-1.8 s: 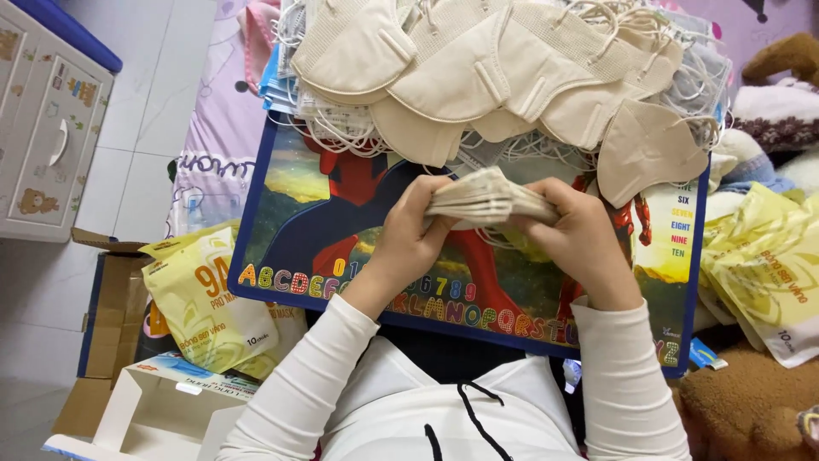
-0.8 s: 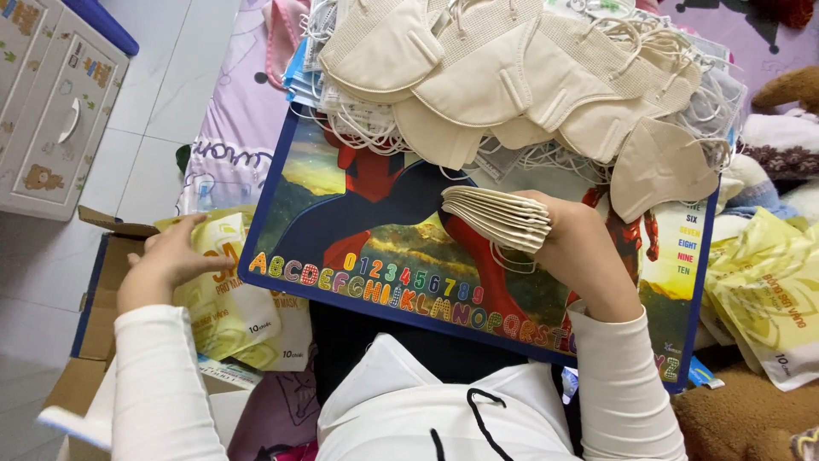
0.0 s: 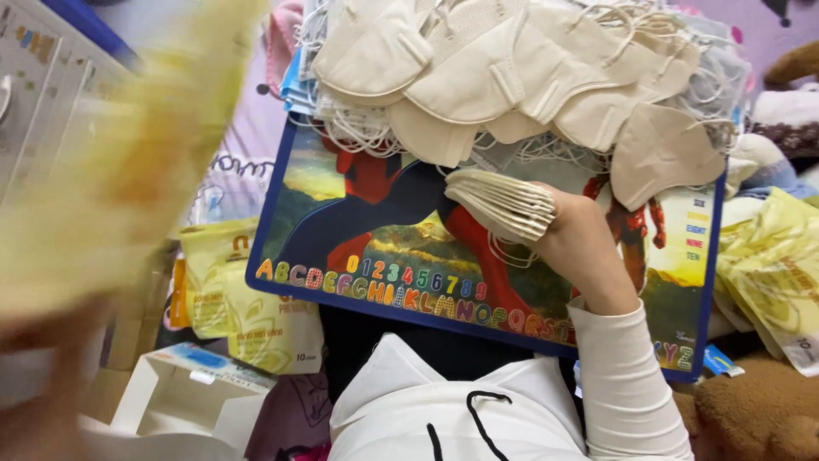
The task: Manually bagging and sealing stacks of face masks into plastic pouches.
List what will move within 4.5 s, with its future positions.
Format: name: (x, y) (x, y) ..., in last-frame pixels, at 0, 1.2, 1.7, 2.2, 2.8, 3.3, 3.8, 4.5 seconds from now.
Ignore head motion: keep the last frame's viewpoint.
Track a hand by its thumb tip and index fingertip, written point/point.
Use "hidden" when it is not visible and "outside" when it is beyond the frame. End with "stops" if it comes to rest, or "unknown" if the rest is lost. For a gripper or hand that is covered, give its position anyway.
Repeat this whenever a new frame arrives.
stack of beige folded masks: (504, 205) (539, 216) (512, 245) (497, 256) (525, 267) (532, 270) hidden hidden
yellow plastic mask pouch: (134, 154) (382, 233) (372, 238) (385, 164) (489, 126) (525, 141) (546, 138) (492, 155)
left hand: (128, 428)/(126, 409) (441, 223)/(433, 245) (441, 235)/(431, 265) (456, 226)/(442, 241) (535, 265)/(510, 280) (496, 249)/(517, 244) (506, 242)/(518, 235) (494, 220)/(477, 212)
right hand: (513, 225)/(504, 191) (548, 221)/(549, 202) (504, 253)/(510, 216) (496, 251)/(504, 217) (537, 223)/(539, 204) (570, 198)/(575, 185) (526, 234)/(532, 195) (496, 228)/(498, 206)

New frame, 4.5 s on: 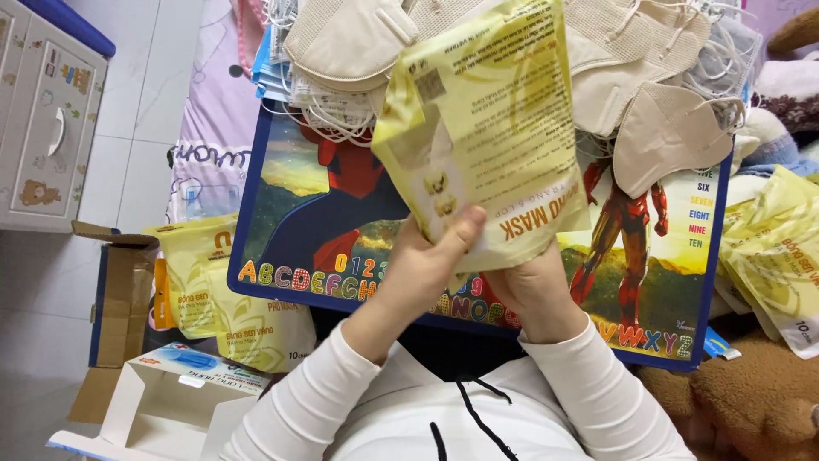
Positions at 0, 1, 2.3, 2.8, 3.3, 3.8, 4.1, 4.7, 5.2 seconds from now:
yellow plastic mask pouch: (484, 141) (493, 188) (474, 229) (474, 229) (474, 230) (474, 233) (473, 234) (473, 234) (476, 247)
left hand: (486, 211)/(468, 201) (542, 355)/(550, 345) (458, 173)/(459, 171) (457, 173)/(457, 172) (459, 176)/(460, 171) (464, 180)/(464, 175) (460, 180)/(458, 173) (468, 182)/(462, 169) (477, 192)/(475, 179)
right hand: (489, 217)/(490, 194) (556, 216)/(549, 196) (551, 162)/(549, 165) (549, 164)/(558, 170) (529, 172)/(536, 164) (510, 180)/(518, 169) (512, 184)/(519, 171) (503, 187)/(510, 174) (494, 191)/(497, 176)

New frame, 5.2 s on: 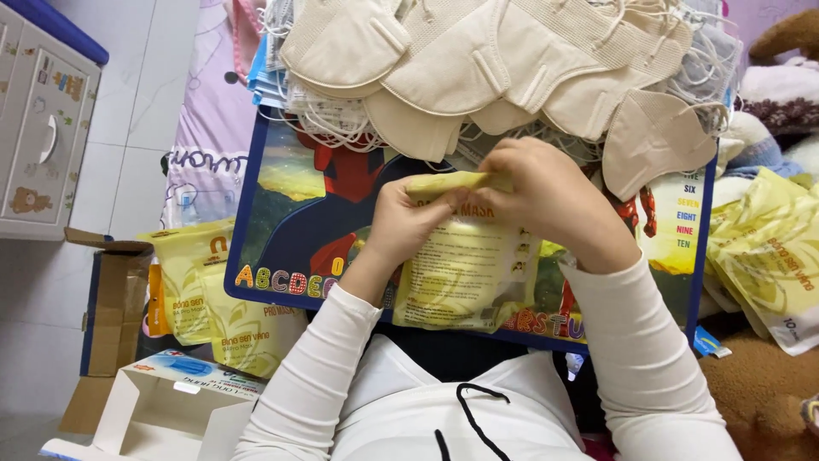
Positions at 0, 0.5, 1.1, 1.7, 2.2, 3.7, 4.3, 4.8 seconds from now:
yellow plastic mask pouch: (466, 254) (468, 253) (469, 253) (472, 254) (471, 255) (488, 271) (499, 252) (505, 243)
left hand: (466, 200)/(464, 187) (457, 195)/(455, 187) (446, 187)/(447, 183) (444, 181)/(444, 191) (440, 179)/(444, 193) (463, 195)/(451, 214) (443, 186)/(441, 201) (448, 195)/(448, 195)
right hand: (482, 198)/(485, 183) (483, 199)/(483, 192) (471, 193)/(471, 187) (462, 193)/(461, 189) (474, 198)/(477, 198) (476, 208)/(482, 202) (566, 189)/(565, 192) (568, 172)/(559, 180)

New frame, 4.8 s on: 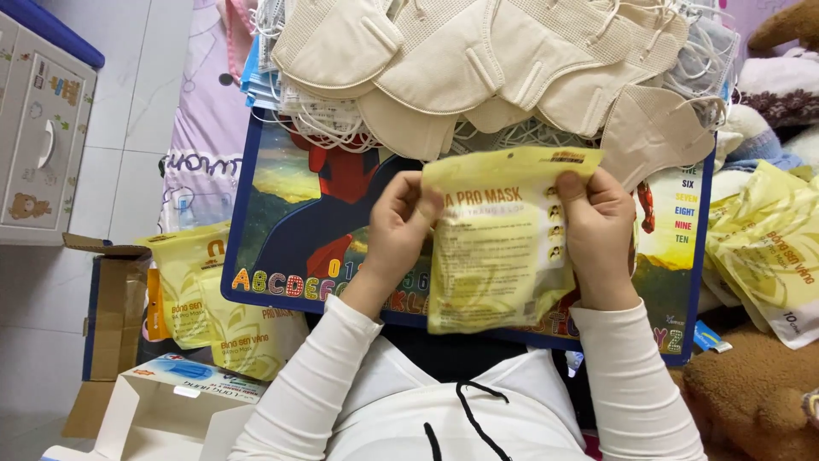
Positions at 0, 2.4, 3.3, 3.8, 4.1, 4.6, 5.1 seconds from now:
yellow plastic mask pouch: (502, 241) (759, 234) stops
bunch of beige folded masks: (335, 46) (335, 46) (335, 46) (335, 46) (325, 50) (309, 32) (428, 162)
beige folded mask: (653, 132) (653, 132) (619, 75) (440, 34) (442, 42) (500, 23) (576, 242)
left hand: (444, 193)/(444, 193) (500, 279)/(512, 245) (470, 251)/(479, 225) (413, 191)/(419, 166) (355, 109)/(336, 33) (268, 27)/(265, 8) (362, 134)/(373, 146)
right hand: (564, 167)/(555, 176) outside (624, 51)/(629, 14) (445, 112)/(426, 40) (468, 98)/(439, 60) (514, 64)/(508, 60) (653, 237)/(598, 222)

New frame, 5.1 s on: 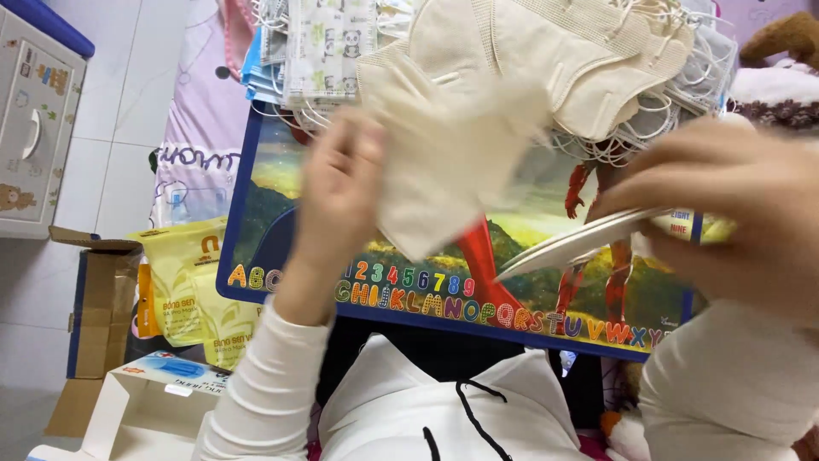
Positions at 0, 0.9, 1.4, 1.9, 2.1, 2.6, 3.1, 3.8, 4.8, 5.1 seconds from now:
bunch of beige folded masks: (442, 160) (472, 185) (486, 193) (467, 182) (478, 188) (482, 185) (476, 188) (477, 188) (493, 195) (480, 191)
left hand: (378, 130)/(388, 143) (475, 218)/(467, 167) (488, 232)/(483, 175) (471, 223)/(456, 166) (488, 234)/(467, 168) (451, 206)/(453, 185) (425, 200)/(450, 174) (432, 204)/(452, 182) (467, 231)/(475, 207) (458, 208)/(455, 181)
right hand: (658, 236)/(606, 221) (481, 198)/(504, 145) (518, 185)/(516, 153) (508, 195)/(501, 171) (498, 202)/(505, 168) (528, 202)/(515, 181) (498, 215)/(503, 171) (483, 227)/(492, 188) (502, 221)/(545, 157) (452, 254)/(456, 188)

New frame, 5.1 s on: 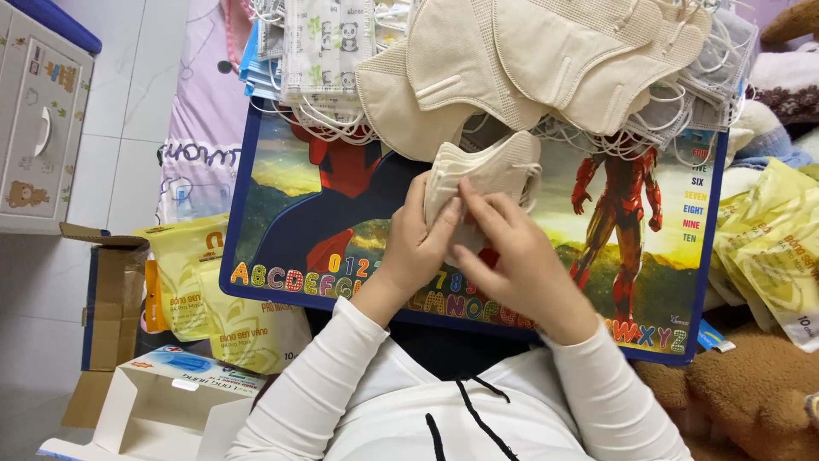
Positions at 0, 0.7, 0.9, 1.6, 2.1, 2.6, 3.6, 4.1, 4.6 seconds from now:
bunch of beige folded masks: (480, 186) (489, 200) (489, 202) (484, 218) (466, 211) (489, 212) (483, 200) (492, 210) (494, 213)
beige folded mask: (563, 49) (559, 27) (618, 18) hidden hidden hidden hidden hidden hidden
beige folded mask: (458, 61) (458, 61) (458, 61) (450, 58) (548, 184) hidden hidden hidden hidden
beige folded mask: (627, 79) (627, 79) (627, 79) (627, 79) (627, 79) (627, 79) (513, 243) (497, 236) hidden
beige folded mask: hidden hidden hidden hidden hidden hidden (610, 56) (610, 56) (630, 42)
left hand: (457, 203)/(455, 175) (462, 210)/(457, 180) (462, 210)/(459, 179) (466, 218)/(452, 179) (458, 213)/(449, 176) (470, 213)/(454, 171) (461, 209)/(455, 174) (469, 217)/(453, 170) (465, 223)/(452, 176)
right hand: (452, 250)/(455, 183) (589, 69)/(573, 48) (670, 39)/(659, 28) (454, 123)/(455, 57) (613, 145)/(576, 120) (544, 143)/(554, 133) (533, 229)/(513, 196) (548, 127)/(554, 127) (664, 87)/(657, 75)

